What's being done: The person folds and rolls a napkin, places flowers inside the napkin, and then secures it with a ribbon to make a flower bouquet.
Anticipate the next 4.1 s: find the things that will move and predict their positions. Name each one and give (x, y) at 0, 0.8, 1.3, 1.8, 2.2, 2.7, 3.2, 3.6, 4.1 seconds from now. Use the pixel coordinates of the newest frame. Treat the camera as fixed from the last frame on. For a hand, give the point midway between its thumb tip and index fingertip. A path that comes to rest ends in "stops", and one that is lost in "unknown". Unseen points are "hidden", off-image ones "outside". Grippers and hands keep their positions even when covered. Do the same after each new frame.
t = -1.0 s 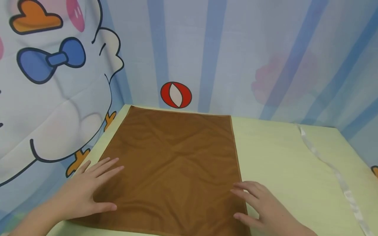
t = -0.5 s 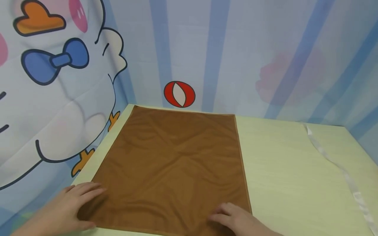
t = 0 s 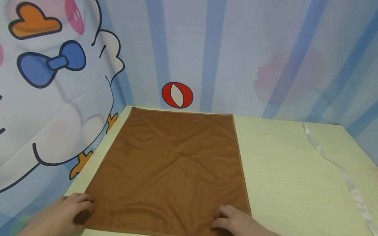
brown satin napkin: (177, 165) (177, 165) (178, 165) (181, 165) (186, 161) (189, 157) (192, 155) (194, 153) (199, 152)
left hand: (100, 213) (96, 187) (106, 154) (126, 128) (144, 110) (164, 97) (178, 91) (190, 85) (203, 84)
right hand: (209, 226) (215, 230) (219, 226) (223, 218) (227, 215) (232, 210) (236, 206) (239, 208) (243, 206)

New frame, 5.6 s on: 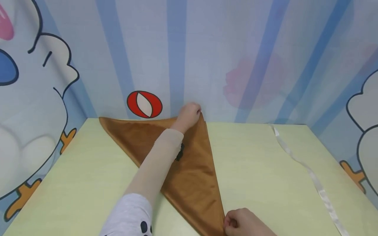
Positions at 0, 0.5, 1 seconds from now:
left hand: (199, 112) (201, 120) (199, 119)

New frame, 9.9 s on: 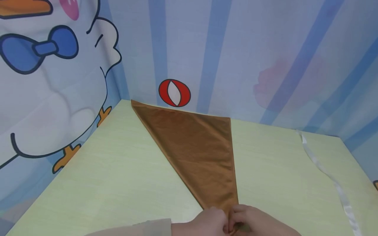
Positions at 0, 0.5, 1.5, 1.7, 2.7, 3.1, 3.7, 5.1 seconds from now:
right hand: (225, 225) (221, 219) (218, 215) (217, 214) (213, 208) (212, 203) (209, 199) (205, 188)

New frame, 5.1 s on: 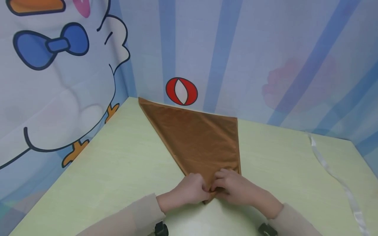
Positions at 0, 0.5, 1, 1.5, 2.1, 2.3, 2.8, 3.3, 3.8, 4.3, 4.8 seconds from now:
brown satin napkin: (200, 144) (199, 143) (198, 141) (197, 140) (196, 139) (196, 139) (195, 138) (194, 136) (193, 135) (191, 134) (189, 132)
left hand: (205, 190) (202, 187) (199, 184) (198, 179) (196, 175) (195, 175) (193, 173) (192, 171) (189, 167) (187, 166) (185, 164)
right hand: (210, 188) (208, 183) (205, 181) (206, 175) (204, 171) (203, 170) (202, 166) (200, 164) (199, 162) (198, 159) (196, 157)

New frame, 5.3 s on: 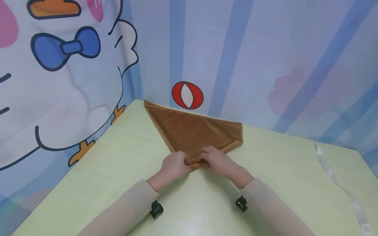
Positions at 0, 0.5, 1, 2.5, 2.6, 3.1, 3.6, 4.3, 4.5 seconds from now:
brown satin napkin: (194, 135) (194, 136) (198, 145) (195, 144) stops
left hand: (188, 165) (186, 167) (192, 177) (186, 173) (185, 172) (187, 167) (184, 169) stops
right hand: (199, 159) (197, 160) (204, 171) (200, 165) (199, 164) (198, 163) (197, 164) stops

